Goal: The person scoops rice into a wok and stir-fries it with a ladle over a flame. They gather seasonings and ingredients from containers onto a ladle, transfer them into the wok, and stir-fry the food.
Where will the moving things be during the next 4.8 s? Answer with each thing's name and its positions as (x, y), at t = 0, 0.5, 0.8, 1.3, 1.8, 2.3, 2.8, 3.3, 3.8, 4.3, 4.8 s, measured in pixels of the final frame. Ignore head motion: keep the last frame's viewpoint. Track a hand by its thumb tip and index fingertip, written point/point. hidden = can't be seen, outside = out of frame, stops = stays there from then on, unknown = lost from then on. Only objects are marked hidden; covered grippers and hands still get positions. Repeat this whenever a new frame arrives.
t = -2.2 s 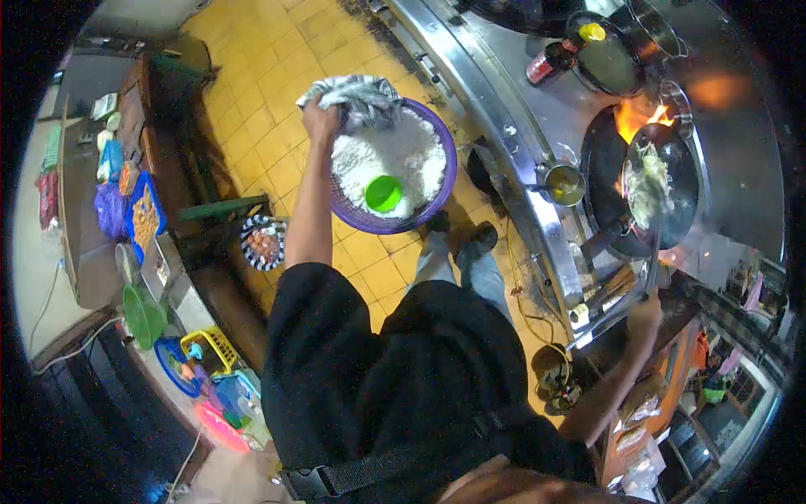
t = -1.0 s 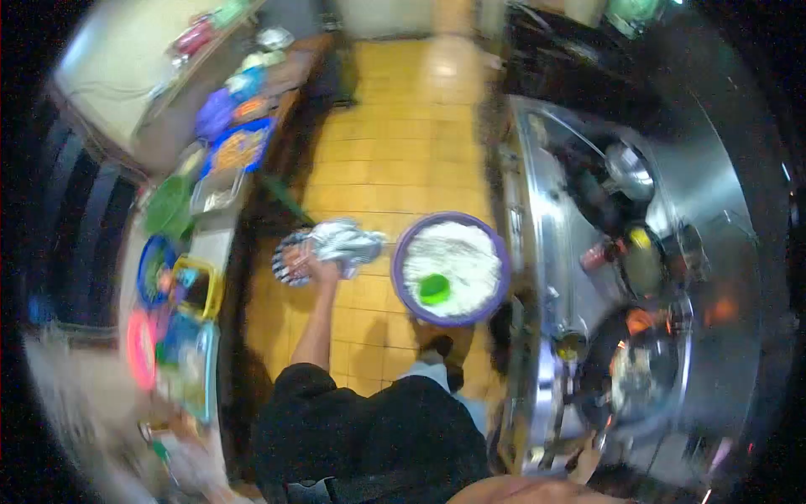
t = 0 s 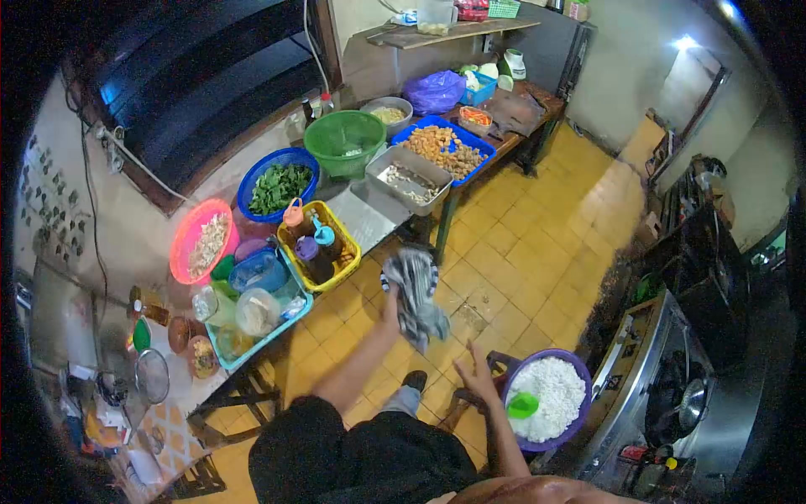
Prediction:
striped cloth: (416, 296) outside (420, 34) stops
green plastic scoop bowl: (523, 406) (523, 406) (523, 406) (551, 382) (561, 368) (520, 391) (542, 428) outside (597, 414) (535, 368) (516, 406)
left hand: (394, 274)/(415, 273) (412, 64)/(408, 62) (471, 342)/(471, 343) (514, 405)/(505, 393) (514, 399)/(505, 385) (515, 393)/(506, 383) (550, 407)/(546, 393) outside/(648, 500) (525, 394)/(520, 381) (515, 389)/(506, 378) (517, 385)/(511, 376)
right hand: (455, 360)/(470, 340) (525, 420)/(531, 416) (542, 432)/(548, 427) (564, 385)/(568, 376) (564, 376)/(573, 363) (521, 396)/(531, 383) (548, 435)/(559, 419) outside (599, 423)/(617, 412) (539, 377)/(548, 362) (526, 416)/(530, 401)

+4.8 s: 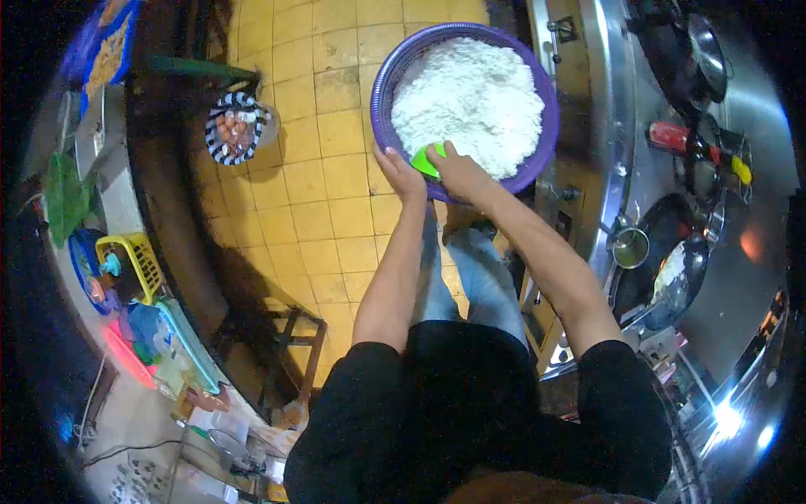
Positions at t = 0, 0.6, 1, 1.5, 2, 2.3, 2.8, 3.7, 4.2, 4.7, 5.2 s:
green plastic scoop bowl: (429, 160) (555, 191) (462, 119) (444, 154) (460, 164) (584, 189) (595, 228) (703, 362) (679, 341) stops
purple basket of rice: (463, 112) (484, 116) (466, 113) (466, 112) (467, 111) (483, 118) (483, 118) (482, 116) (473, 112) stops
long metal ladle: (644, 316) (644, 316) (644, 316) (644, 316) (644, 316) (644, 316) (644, 316) (644, 316) (644, 316) (670, 332) (718, 338)
left hand: (388, 145)/(376, 136) (456, 159)/(429, 144) (415, 171)/(392, 157) (399, 158)/(425, 144) (398, 156)/(408, 148) (535, 180)/(513, 136) (540, 200)/(549, 170) (460, 108)/(464, 105) (466, 93)/(462, 96) (405, 87)/(396, 91) (448, 101)/(444, 91)
right hand: (449, 170)/(435, 146) (537, 181)/(542, 143) (457, 130)/(442, 105) (462, 162)/(435, 142) (465, 170)/(457, 137) (545, 179)/(561, 148) (563, 211)/(573, 169) (686, 322)/(694, 320) (660, 319)/(681, 322) (621, 359)/(623, 361) (732, 386)/(732, 377)

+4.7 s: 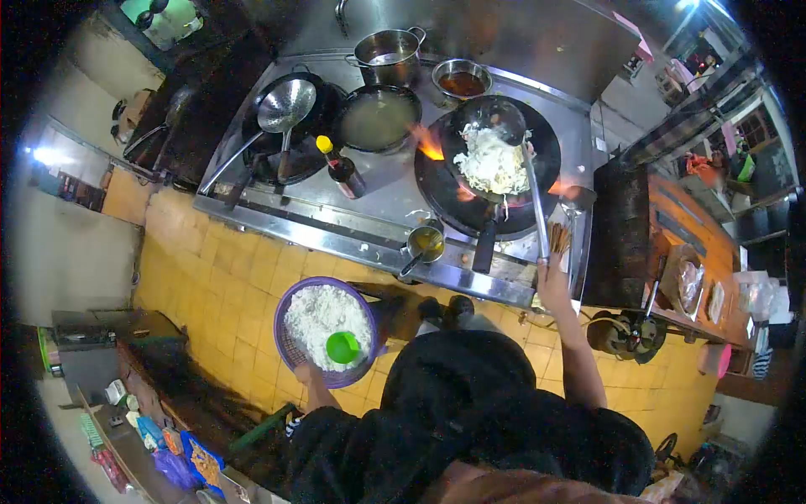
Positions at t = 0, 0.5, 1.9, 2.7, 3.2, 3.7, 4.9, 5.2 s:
black wok with handle: (497, 149) (497, 149) (497, 149) (497, 149) (497, 149) (497, 149) (501, 147) (506, 185)
long metal ladle: (530, 179) (510, 126) (523, 114) (517, 133) (524, 126) (507, 126) (527, 184) (543, 212)
left hand: (306, 357)/(307, 362) (313, 345)/(310, 343) (336, 357)/(329, 358) (330, 361)/(326, 367) (333, 357)/(329, 364) (329, 370)/(327, 370) (503, 236)/(506, 244) (550, 235)/(546, 243)
right hand: (539, 259)/(549, 250) (565, 84)/(551, 88) (564, 33)/(559, 48) (563, 57)/(555, 69) (563, 68)/(555, 81) (551, 62)/(544, 72) (554, 209)/(545, 207) (604, 273)/(592, 242)

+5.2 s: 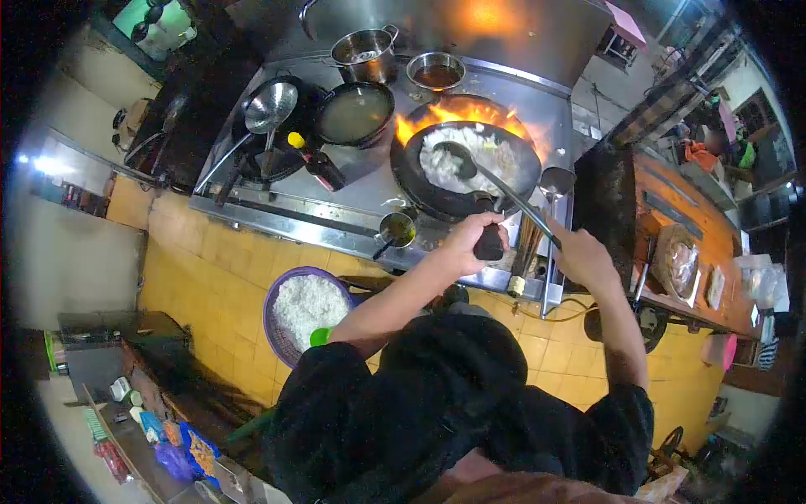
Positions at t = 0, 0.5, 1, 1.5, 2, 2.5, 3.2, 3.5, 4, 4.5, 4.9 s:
black wok with handle: (471, 168) (468, 162) (466, 137) (454, 133) (449, 129) (449, 128) (468, 117) (466, 123) (453, 124) (452, 129) (461, 130)
long metal ladle: (501, 189) (498, 207) (495, 171) (475, 114) (470, 109) (467, 101) (476, 102) (486, 107) (495, 118) (483, 114) (486, 133)
left hand: (501, 209)/(497, 217) (469, 228)/(469, 234) (469, 225)/(467, 224) (455, 235)/(451, 240) (451, 252)/(440, 244) (452, 254)/(444, 252) (458, 243)/(453, 243) (462, 236)/(456, 243) (464, 238)/(460, 241) (463, 238)/(458, 241) (465, 238)/(462, 235)
right hand: (566, 248)/(552, 216) (555, 278)/(542, 247) (516, 241)/(523, 236) (522, 75)/(513, 82) (490, 44)/(488, 50) (488, 37)/(489, 51) (490, 42)/(490, 54) (506, 56)/(504, 70) (519, 43)/(519, 60) (508, 56)/(505, 56) (513, 108)/(511, 105)

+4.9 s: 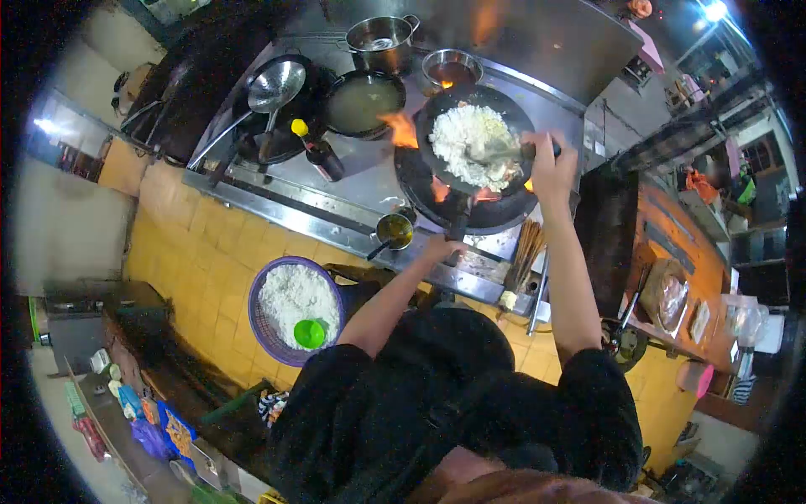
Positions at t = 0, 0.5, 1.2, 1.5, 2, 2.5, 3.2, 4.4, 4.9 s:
black wok with handle: (476, 140) (479, 183) (477, 178) (475, 143) (470, 140) (469, 138) (473, 138) (475, 137) (480, 136)
long metal ladle: (506, 152) (502, 213) (520, 199) (499, 183) (495, 121) (487, 129) (505, 139) (511, 115) (511, 141)
left hand: (462, 247)/(460, 243) (496, 229)/(492, 239) (479, 279)/(477, 283) (468, 233)/(465, 232) (454, 241)/(445, 242) (456, 238)/(448, 239) (456, 240)/(449, 237) (454, 243)/(451, 242) (460, 240)/(458, 244)
right hand: (539, 132)/(536, 127) (566, 283)/(558, 251) (568, 280)/(565, 251) (512, 242)/(514, 247) (555, 66)/(546, 83) (533, 53)/(523, 63) (550, 59)/(542, 75) (568, 69)/(557, 88) (549, 145)/(540, 159)

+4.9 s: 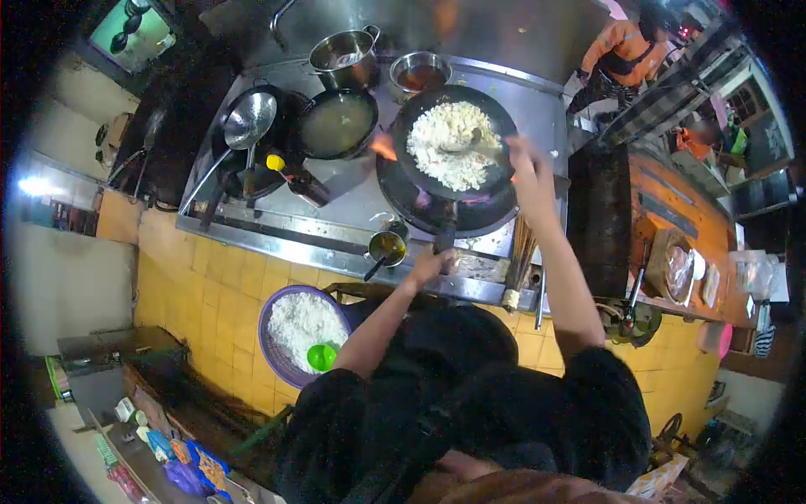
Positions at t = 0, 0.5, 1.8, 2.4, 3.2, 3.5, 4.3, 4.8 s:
black wok with handle: (453, 142) (461, 183) (471, 146) (481, 147) (452, 146) stops
long metal ladle: (482, 145) (488, 208) (535, 180) (565, 143) (494, 125) (496, 131) (474, 157) (484, 161)
left hand: (452, 248)/(451, 251) (490, 242)/(489, 249) (458, 240)/(456, 246) (460, 247)/(454, 250) (427, 279)/(418, 280) (417, 281)/(410, 291) (413, 289)/(406, 294) (420, 280)/(414, 283)
right hand: (523, 143)/(516, 157) (564, 274)/(557, 245) (547, 226)/(539, 210) (537, 110)/(535, 117) (514, 46)/(507, 56) (530, 43)/(519, 55) (520, 61)/(514, 69) (512, 76)/(505, 85)

